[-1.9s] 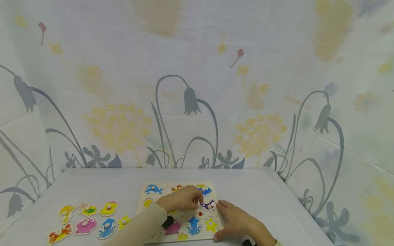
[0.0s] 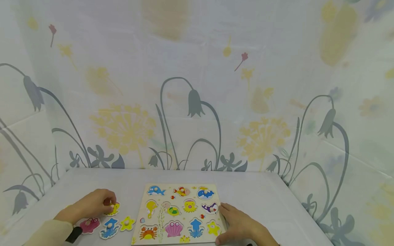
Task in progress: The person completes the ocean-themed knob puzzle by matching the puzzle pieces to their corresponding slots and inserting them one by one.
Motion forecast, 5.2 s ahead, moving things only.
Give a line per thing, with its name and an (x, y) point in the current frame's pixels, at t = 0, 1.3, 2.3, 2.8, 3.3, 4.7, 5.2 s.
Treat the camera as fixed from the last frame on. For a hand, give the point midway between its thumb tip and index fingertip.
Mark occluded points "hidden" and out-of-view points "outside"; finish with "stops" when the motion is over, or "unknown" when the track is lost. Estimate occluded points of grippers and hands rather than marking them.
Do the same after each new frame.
yellow octopus puzzle piece: (113, 208) (136, 207) (175, 207) (190, 207) stops
left hand: (118, 207) (141, 205) (179, 205) (192, 206) (194, 206) (191, 204) (177, 207)

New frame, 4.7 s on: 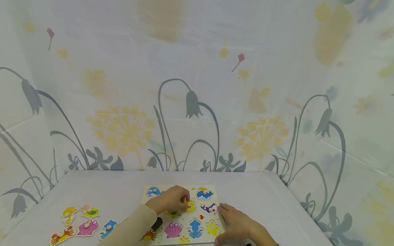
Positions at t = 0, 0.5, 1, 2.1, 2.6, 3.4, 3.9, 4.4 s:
green turtle puzzle piece: (91, 211) (91, 211) (91, 211) hidden (93, 212) (94, 210) (114, 208) (134, 208)
left hand: (190, 205) (176, 208) (156, 216) (105, 207) (98, 208) (98, 208) (116, 205) (137, 205)

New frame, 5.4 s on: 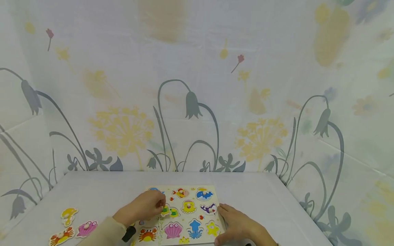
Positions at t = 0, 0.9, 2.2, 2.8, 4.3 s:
green turtle puzzle piece: (164, 209) (172, 211) stops
left hand: (165, 207) (174, 209) (157, 210) (132, 208) (85, 211)

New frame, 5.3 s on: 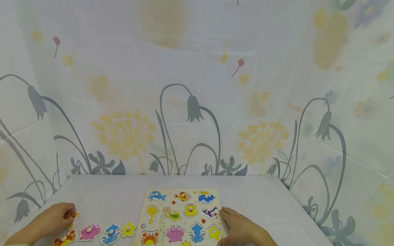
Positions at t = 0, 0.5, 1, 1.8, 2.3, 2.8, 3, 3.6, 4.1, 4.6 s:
yellow seahorse puzzle piece: (73, 219) (73, 220) (82, 216) (116, 213) (135, 213) (145, 213) (149, 213) stops
left hand: (79, 217) (78, 217) (86, 213) (119, 210) (139, 209) (149, 209) (151, 210) (155, 212) (155, 213) (148, 213)

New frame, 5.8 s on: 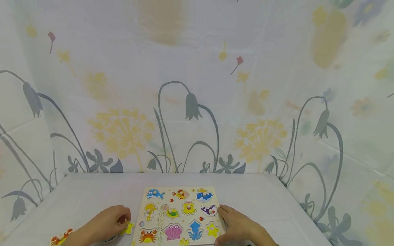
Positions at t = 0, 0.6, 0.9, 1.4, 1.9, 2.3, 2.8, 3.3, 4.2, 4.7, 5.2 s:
yellow starfish puzzle piece: (127, 228) (129, 228) (129, 228) (137, 223) (157, 221) (173, 222) (193, 226) (209, 229) (214, 231) stops
left hand: (131, 223) (131, 226) (132, 226) (139, 221) (160, 219) (176, 220) (195, 224) (210, 227) (215, 228) stops

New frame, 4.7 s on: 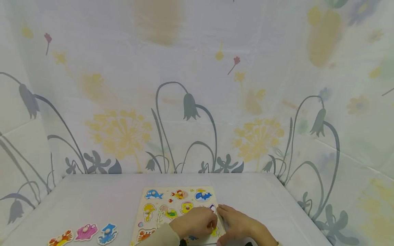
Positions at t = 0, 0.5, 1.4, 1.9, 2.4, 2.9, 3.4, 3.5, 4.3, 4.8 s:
blue squid puzzle piece: (108, 234) (108, 234) (108, 234) (108, 234) (108, 234) (108, 234) (109, 234) (109, 234) (112, 234) (129, 232)
left hand: (214, 228) (214, 227) (170, 225) (146, 224) (124, 227) (115, 229) (115, 230) (115, 230) (119, 229) (136, 227)

